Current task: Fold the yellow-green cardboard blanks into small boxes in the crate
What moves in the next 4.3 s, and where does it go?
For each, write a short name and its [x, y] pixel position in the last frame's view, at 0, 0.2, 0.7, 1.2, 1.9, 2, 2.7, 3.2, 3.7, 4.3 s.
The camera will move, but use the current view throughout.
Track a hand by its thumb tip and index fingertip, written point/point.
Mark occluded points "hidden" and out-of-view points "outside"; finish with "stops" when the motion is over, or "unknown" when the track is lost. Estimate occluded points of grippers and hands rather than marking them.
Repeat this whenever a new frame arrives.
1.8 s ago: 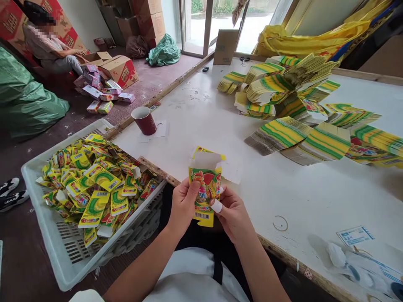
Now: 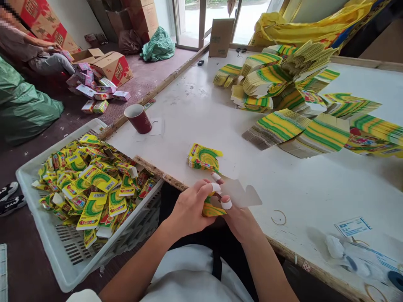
yellow-green cardboard box blank: [214, 206] [214, 201] [205, 194] [202, 190] [115, 174] stops
yellow-green cardboard box blank: [205, 157] [205, 157] [205, 157] [205, 157] [204, 157] [206, 158] [169, 178] [201, 183] [208, 192] [206, 198]
left hand: [214, 211]/[218, 191] [212, 213]/[217, 188] [205, 204]/[202, 184] [209, 201]/[202, 180] [158, 167]/[168, 165] [169, 169]/[174, 166] [152, 178]/[177, 172] [188, 178]/[191, 174] [216, 208]/[207, 180] [210, 205]/[206, 175]
right hand: [223, 193]/[211, 172] [212, 202]/[220, 169] [214, 199]/[214, 175] [212, 198]/[204, 191] [221, 173]/[217, 157] [220, 173]/[217, 157] [177, 214]/[183, 186] [217, 190]/[215, 192] [221, 189]/[241, 163] [209, 199]/[203, 175]

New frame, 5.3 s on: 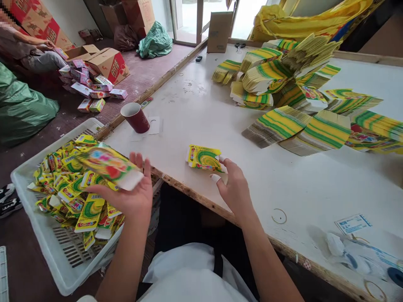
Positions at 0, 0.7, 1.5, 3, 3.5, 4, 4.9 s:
yellow-green cardboard box blank: [110, 166] [104, 177] [104, 177] hidden hidden hidden hidden
yellow-green cardboard box blank: [205, 158] [176, 186] [198, 180] hidden hidden [205, 183] hidden
left hand: [96, 178]/[131, 161] [160, 176]/[180, 173] [195, 181]/[192, 174] unknown
right hand: [215, 175]/[216, 160] [189, 210]/[194, 180] [207, 193]/[205, 187] unknown

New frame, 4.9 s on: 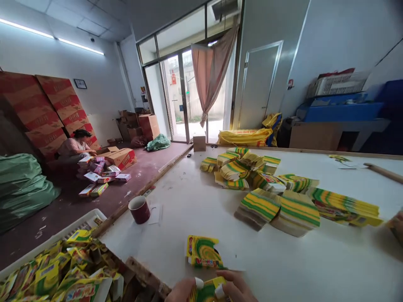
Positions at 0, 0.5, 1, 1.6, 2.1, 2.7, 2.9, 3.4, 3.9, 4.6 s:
yellow-green cardboard box blank: [204, 252] [204, 250] [202, 249] [183, 285] [207, 292] outside outside outside [217, 295] [108, 264]

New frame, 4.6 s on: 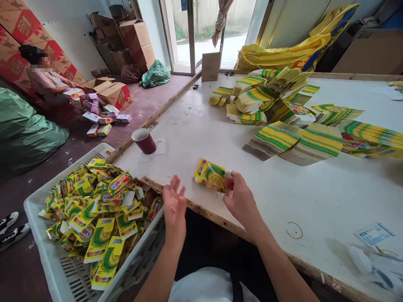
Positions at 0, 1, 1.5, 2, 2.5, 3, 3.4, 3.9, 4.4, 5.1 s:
yellow-green cardboard box blank: [211, 174] [212, 200] [208, 207] [225, 217] [221, 215] [217, 209] [218, 205] [192, 192] [151, 218] [151, 218]
yellow-green cardboard box blank: hidden [214, 174] [214, 174] [214, 174] [214, 174] [214, 174] [214, 174] [214, 174] [213, 176] [211, 201]
left hand: [179, 197]/[171, 178] [199, 188]/[200, 188] [216, 219]/[198, 181] [235, 233]/[223, 198] [224, 223]/[220, 201] [213, 219]/[213, 197] [219, 218]/[214, 194] [191, 206]/[178, 184] [169, 193]/[182, 183] [194, 209]/[196, 188]
right hand: [224, 194]/[222, 177] [218, 206]/[215, 208] [232, 209]/[219, 215] [222, 203]/[216, 189] [219, 216]/[218, 186] [228, 212]/[219, 191] [227, 212]/[221, 206] [213, 199]/[220, 176] [222, 192]/[221, 174] [208, 217]/[213, 210]

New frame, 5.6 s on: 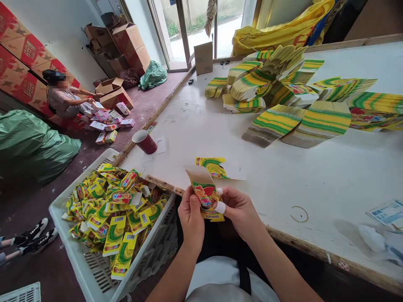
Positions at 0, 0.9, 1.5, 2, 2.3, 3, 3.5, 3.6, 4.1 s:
yellow-green cardboard box blank: [205, 193] [210, 194] [223, 211] [220, 198] [212, 201] [209, 199] [211, 192] [212, 194] [215, 195]
left hand: [194, 192]/[201, 184] [174, 192]/[175, 171] [233, 222]/[224, 197] [223, 212]/[213, 193] [215, 214]/[209, 193] [212, 213]/[207, 194] [205, 195]/[193, 182] [203, 193]/[192, 186] [207, 193]/[198, 184]
right hand: [208, 208]/[213, 199] [239, 193]/[225, 198] [222, 195]/[210, 185] [227, 199]/[217, 180] [226, 205]/[217, 204] [225, 205]/[214, 206] [225, 200]/[220, 198] [224, 200]/[221, 197] [222, 202]/[223, 189]

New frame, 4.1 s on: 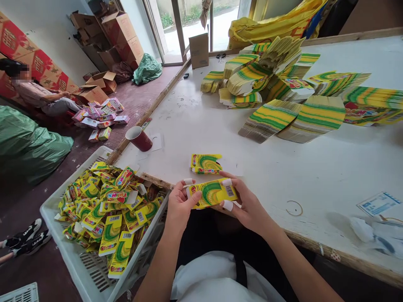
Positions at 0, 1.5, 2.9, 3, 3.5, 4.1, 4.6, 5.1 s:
yellow-green cardboard box blank: [212, 193] [134, 174] stops
yellow-green cardboard box blank: [206, 164] [188, 193] [228, 201] [236, 210] [220, 203] [215, 186] [211, 192] [207, 187]
left hand: [203, 191]/[194, 182] [185, 194]/[193, 179] [235, 218]/[220, 186] [241, 224]/[230, 190] [228, 221]/[214, 188] [217, 197]/[198, 175] [205, 187]/[195, 179] [199, 183]/[189, 178]
right hand: [219, 200]/[219, 187] [191, 217]/[196, 196] [229, 191]/[230, 171] [228, 192]/[220, 182] [224, 208]/[209, 202] [231, 196]/[219, 189] [233, 201]/[220, 199] unknown

